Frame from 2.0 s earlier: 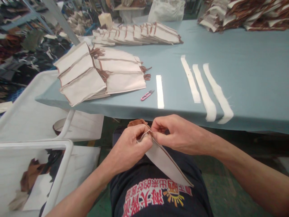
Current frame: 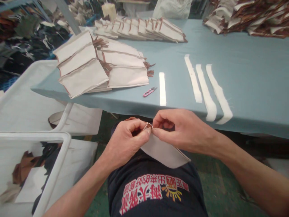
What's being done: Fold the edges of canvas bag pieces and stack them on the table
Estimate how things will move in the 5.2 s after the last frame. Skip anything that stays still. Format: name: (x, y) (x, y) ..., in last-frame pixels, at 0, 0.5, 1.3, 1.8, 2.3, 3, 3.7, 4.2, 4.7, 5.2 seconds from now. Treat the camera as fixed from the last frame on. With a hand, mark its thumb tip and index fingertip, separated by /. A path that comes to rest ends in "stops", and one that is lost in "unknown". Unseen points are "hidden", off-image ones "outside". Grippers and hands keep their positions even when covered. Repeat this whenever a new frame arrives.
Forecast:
cream canvas bag piece with brown lining: (155, 146) (156, 145) (156, 148) (155, 148) (152, 150) (150, 154) (150, 152) (151, 151) (151, 143) (151, 138)
left hand: (151, 129)/(144, 141) (150, 133)/(146, 142) (150, 137)/(148, 142) (150, 135)/(145, 142) (150, 136)/(146, 141) (147, 139)/(146, 143) (147, 141)/(144, 147) (147, 143)/(145, 146) (148, 128)/(148, 138) (148, 124)/(151, 134)
right hand: (156, 130)/(157, 132) (160, 132)/(161, 138) (155, 133)/(157, 138) (154, 132)/(155, 135) (152, 131)/(153, 134) (155, 136)/(155, 138) (154, 138)/(153, 141) (153, 139)/(153, 141) (150, 134)/(153, 136) (158, 134)/(160, 138)

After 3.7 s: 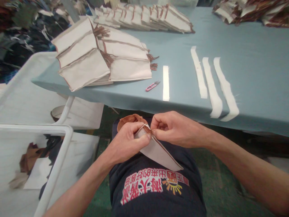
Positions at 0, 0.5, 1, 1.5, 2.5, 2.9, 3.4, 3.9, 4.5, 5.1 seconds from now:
cream canvas bag piece with brown lining: (151, 147) (153, 145) (153, 138) (152, 133) (155, 129) (156, 126) (155, 124) (150, 116) (144, 112) (146, 112)
pink thread snips: (152, 86) (152, 86) (152, 86) (152, 86) (152, 86) (152, 86) (152, 86) (152, 86) (147, 89) (158, 84)
left hand: (149, 136)/(145, 142) (148, 137)/(146, 140) (150, 123)/(150, 133) (151, 119)/(153, 129) (155, 115)/(155, 129) (156, 115)/(154, 129) (156, 114)/(152, 128) (143, 103)/(144, 117) (134, 100)/(137, 113) (144, 98)/(145, 114)
right hand: (156, 133)/(155, 136) (155, 134)/(155, 135) (152, 129)/(155, 131) (161, 129)/(162, 133) (160, 127)/(162, 130) (161, 121)/(165, 129) (159, 123)/(162, 127) (152, 91)/(152, 80) (150, 87)/(151, 88) (147, 82)/(155, 95)

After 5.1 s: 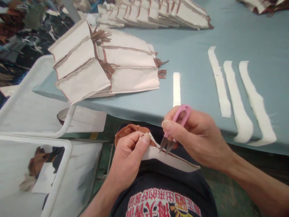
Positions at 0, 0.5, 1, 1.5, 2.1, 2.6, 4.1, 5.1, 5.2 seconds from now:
cream canvas bag piece with brown lining: (154, 153) (161, 166) (161, 168) (161, 172) (163, 178) (155, 171) (157, 192) (155, 176) (154, 175)
pink thread snips: (175, 128) (175, 134) (178, 137) (180, 144) (191, 164) hidden (188, 181) outside hidden
left hand: (153, 134)/(153, 150) (157, 143)/(156, 158) (159, 143)/(155, 160) (160, 147)/(158, 162) (166, 156)/(164, 172) (151, 151)/(153, 165) (153, 165)/(152, 178) (146, 154)/(148, 164) (142, 152)/(145, 159)
right hand: (159, 123)/(169, 138) (160, 129)/(166, 141) (162, 131)/(168, 144) (163, 135)/(171, 154) (167, 155)/(175, 176) unknown

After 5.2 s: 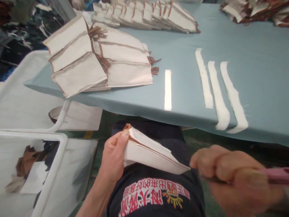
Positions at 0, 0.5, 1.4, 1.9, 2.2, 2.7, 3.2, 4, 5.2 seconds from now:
cream canvas bag piece with brown lining: (147, 152) (156, 152) (149, 144) (156, 147) (154, 145) (147, 147) (155, 142) (164, 129) (157, 134)
pink thread snips: (262, 175) (191, 124) (183, 80) (184, 88) (187, 86) stops
left hand: (136, 132)/(139, 142) (139, 133)/(140, 147) (139, 125)/(139, 142) (144, 127)/(144, 144) (147, 129)/(148, 145) (143, 135)/(146, 144) (152, 127)/(149, 140) (162, 113)/(164, 106) (164, 114)/(167, 109)
right hand: (219, 153)/(214, 178) (186, 116)/(175, 132) (182, 82)/(185, 83) (189, 90)/(181, 86) (174, 109)/(171, 113) (151, 143)/(150, 146) (168, 111)/(168, 103) (170, 103)/(169, 107) (174, 86)/(176, 90)

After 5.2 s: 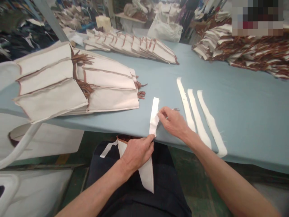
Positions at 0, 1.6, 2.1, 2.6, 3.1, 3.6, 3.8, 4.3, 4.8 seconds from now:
cream canvas bag piece with brown lining: (143, 169) (148, 150) (145, 161) outside outside outside outside outside outside
short white fabric strip: (154, 116) (170, 64) (164, 63) (161, 174) (153, 188) (142, 211) (133, 204) (136, 189) (146, 193)
left hand: (150, 143)/(153, 136) (145, 140)/(152, 131) (144, 141)/(146, 132) outside/(175, 157) (147, 211)/(159, 197) outside outside outside (102, 207)/outside
right hand: (159, 114)/(161, 118) (180, 49)/(176, 53) (171, 51)/(164, 61) (217, 199)/(180, 191) (184, 201)/(174, 200) outside outside (125, 201)/(125, 216) (139, 201)/(146, 216)

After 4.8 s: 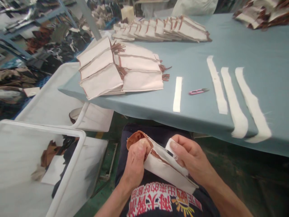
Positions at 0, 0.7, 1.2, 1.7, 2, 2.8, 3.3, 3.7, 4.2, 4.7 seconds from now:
cream canvas bag piece with brown lining: (159, 163) (161, 164) (157, 162) (154, 160) (152, 159) (151, 157) (152, 153) (152, 153) (153, 154) (158, 170)
short white fabric strip: (172, 146) (172, 156) (169, 155) (164, 152) (164, 152) (163, 151) (164, 151) (165, 152) (164, 154) (167, 171)
left hand: (142, 141)/(147, 158) (158, 149)/(155, 167) (158, 145)/(158, 162) (154, 143)/(153, 161) (153, 143)/(150, 160) (151, 140)/(151, 157) (157, 150)/(159, 153) (153, 148)/(157, 155) (150, 152)/(158, 154) (154, 158)/(161, 166)
right hand: (168, 140)/(172, 155) (169, 152)/(169, 160) (168, 150)/(166, 155) (163, 148)/(161, 151) (160, 147)/(159, 148) (160, 145)/(157, 148) (158, 144)/(155, 147) (158, 145)/(158, 147) (156, 147)/(159, 150) (153, 155)/(161, 159)

